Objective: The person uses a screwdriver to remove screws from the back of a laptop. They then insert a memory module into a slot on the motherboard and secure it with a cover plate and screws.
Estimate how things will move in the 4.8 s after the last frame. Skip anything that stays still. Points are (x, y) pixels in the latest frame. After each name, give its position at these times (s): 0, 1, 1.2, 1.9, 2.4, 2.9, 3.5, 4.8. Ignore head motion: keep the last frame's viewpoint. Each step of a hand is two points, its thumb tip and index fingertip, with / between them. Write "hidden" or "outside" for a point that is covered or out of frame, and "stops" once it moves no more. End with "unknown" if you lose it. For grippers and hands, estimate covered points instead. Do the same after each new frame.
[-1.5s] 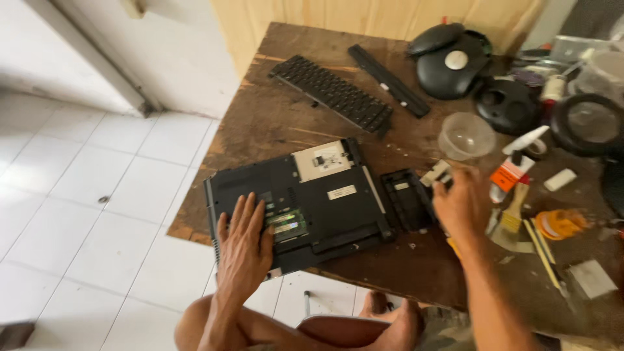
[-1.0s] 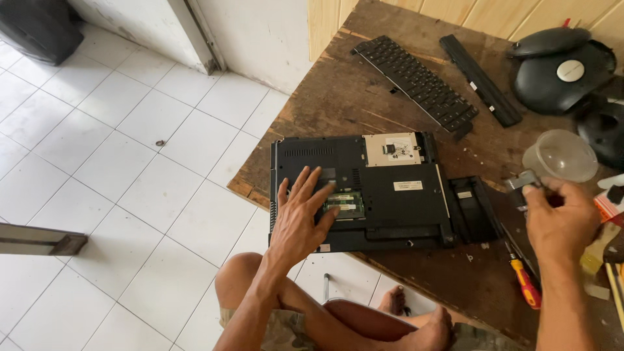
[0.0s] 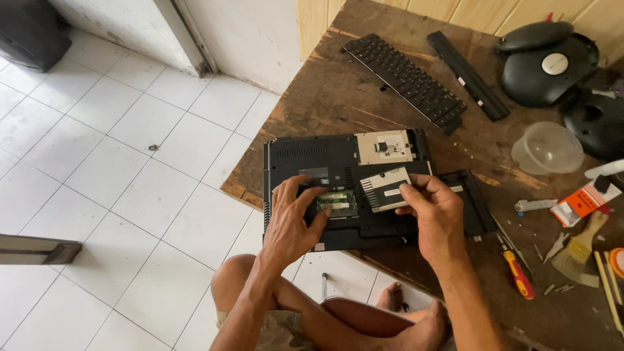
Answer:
small memory cover plate, black with silver underside: (386, 190) (333, 205) (333, 205) (330, 201) (331, 203) stops
red and yellow screwdriver: (516, 270) (516, 270) (516, 270) (516, 270) (516, 270) (516, 270) (516, 270) (423, 204)
left hand: (329, 219)/(325, 200) (338, 241)/(326, 189) (334, 239)/(326, 185) (315, 211)/(318, 185) (323, 215)/(321, 192) (322, 218)/(330, 207) (335, 218)/(338, 200) (337, 216)/(337, 199)
right hand: (401, 189)/(404, 186) (355, 223)/(350, 197) (357, 213)/(353, 183) (348, 206)/(349, 184) (351, 205)/(349, 187) (350, 207)/(345, 196) (356, 237)/(350, 224) (424, 216)/(426, 202)

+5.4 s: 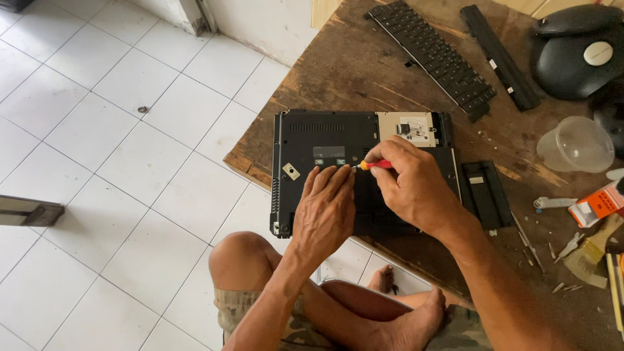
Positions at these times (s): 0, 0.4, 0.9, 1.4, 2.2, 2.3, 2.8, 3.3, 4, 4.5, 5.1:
red and yellow screwdriver: (376, 165) (374, 165) (358, 155) (352, 155) (356, 159) (356, 159) hidden hidden (362, 157) (362, 154) (362, 151)
right hand: (373, 171)/(369, 168) (373, 170)/(369, 168) (354, 157)/(353, 157) (349, 162)/(355, 159) (344, 154)/(355, 144) (350, 165)/(351, 151) (348, 160)/(355, 152) (343, 158)/(352, 141) (347, 159)/(355, 147) (348, 158)/(358, 148) (352, 165)/(367, 154)

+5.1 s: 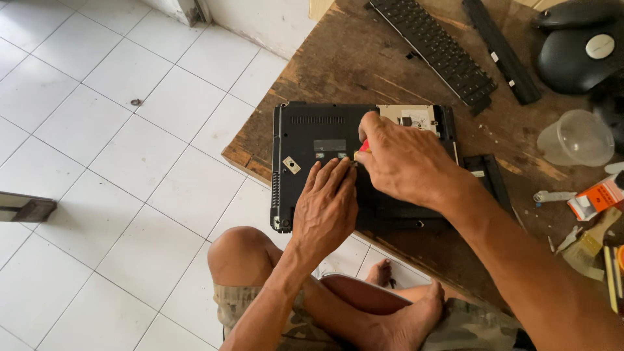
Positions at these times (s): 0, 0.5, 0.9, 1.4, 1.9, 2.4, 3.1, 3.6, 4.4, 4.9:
red and yellow screwdriver: (364, 146) (366, 153) (374, 158) (360, 145) (364, 144) (433, 177) (495, 232) (502, 234) (449, 319) (444, 332)
left hand: (356, 198)/(357, 176) (356, 197)/(357, 175) (356, 198)/(357, 174) (358, 200)/(358, 177) (364, 221)/(359, 192) (359, 285)/(369, 250) (359, 168)/(356, 150) (370, 189)/(375, 181) (402, 304)/(398, 308) (405, 314)/(399, 323)
right hand: (354, 160)/(369, 150) (364, 161)/(376, 149) (370, 168)/(377, 156) (356, 154)/(370, 151) (363, 157)/(374, 154) (431, 179)/(429, 189) (487, 235)/(498, 228) (494, 237)/(506, 241) (442, 329)/(435, 315) (436, 340)/(430, 324)

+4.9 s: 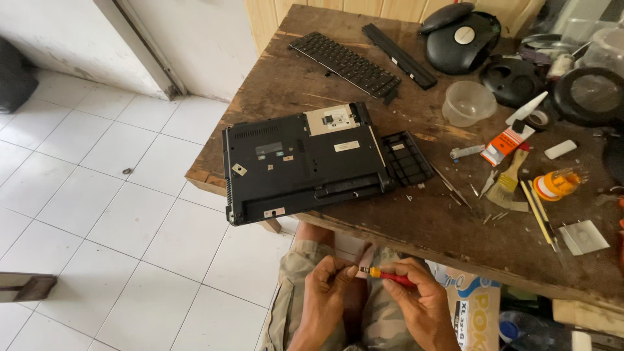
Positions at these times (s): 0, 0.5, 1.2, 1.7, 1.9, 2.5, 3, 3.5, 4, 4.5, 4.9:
black laptop: (303, 162) (303, 162) (303, 162) (303, 162) (303, 162) (303, 162) (307, 160) (306, 165) (309, 169) (305, 176) (299, 203)
red and yellow screwdriver: (389, 277) (399, 297) (416, 314) (390, 302) (378, 288) (471, 222) (471, 208) (472, 194) stops
left hand: (356, 272)/(353, 282) (366, 291)/(362, 302) (381, 298)/(373, 313) (375, 296)/(365, 310) (366, 280)/(359, 293) (216, 203)/(209, 192) (233, 201)/(226, 190) (242, 171)/(235, 177) (243, 150)/(228, 155) (238, 150)/(213, 153) (241, 177)/(211, 167)
right hand: (386, 287)/(379, 275) (395, 306)/(386, 301) (413, 323)/(405, 314) (399, 309)/(389, 299) (382, 296)/(369, 281) (472, 207)/(475, 180) (468, 196)/(457, 177) (445, 175)/(449, 160) (368, 136)/(380, 130) (368, 144)/(380, 133) (372, 176)/(380, 158)

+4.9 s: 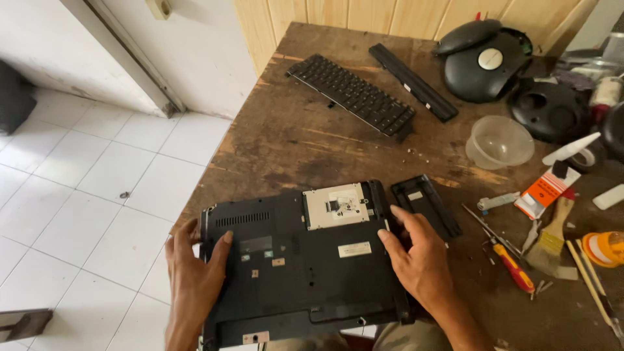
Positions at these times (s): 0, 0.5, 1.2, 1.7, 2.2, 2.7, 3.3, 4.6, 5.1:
black rectangular hard drive cover: (427, 206) (446, 205) (449, 177) (423, 184) (427, 172) (388, 158) (338, 192) (343, 201) (344, 203)
left hand: (232, 240)/(199, 224) (320, 208)/(312, 190) (310, 206)/(315, 194) (302, 210)/(303, 184) (309, 214)/(306, 185) (313, 212)/(309, 183) (312, 208)/(299, 178) (318, 207)/(310, 184) (315, 208)/(310, 190)
right hand: (386, 236)/(395, 211) (442, 242)/(458, 217) (473, 189)/(454, 188) (456, 199)/(451, 199) (425, 210)/(430, 193) (376, 195)/(384, 183) (359, 189)/(362, 157) (357, 194)/(357, 181) (356, 192)/(355, 183)

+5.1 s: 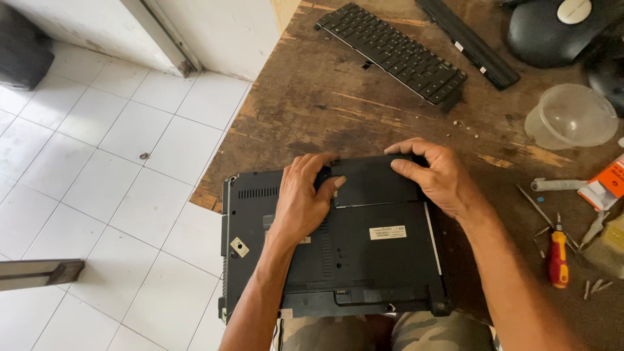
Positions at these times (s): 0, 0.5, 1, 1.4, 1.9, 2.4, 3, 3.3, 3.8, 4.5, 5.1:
black rectangular hard drive cover: (375, 180) (375, 183) (376, 188) (373, 186) (373, 185) (376, 184) (377, 185) (375, 185) (409, 148) (410, 149) (414, 147)
left hand: (343, 185)/(338, 164) (345, 186)/(342, 169) (350, 192)/(348, 172) (359, 196)/(344, 170) (357, 194)/(342, 170) (353, 184)/(341, 170) (354, 171)/(342, 171) (351, 168)/(343, 171) (361, 168)/(361, 166) (364, 170)/(361, 165) (362, 166)/(366, 164)
right hand: (390, 169)/(389, 159) (388, 175)/(387, 160) (394, 183)/(391, 166) (391, 188)/(390, 167) (387, 179)/(386, 159) (409, 175)/(403, 162) (411, 165)/(403, 164) (415, 156)/(406, 157) (449, 143)/(447, 136) (449, 145)/(448, 140) (452, 139)/(452, 135)

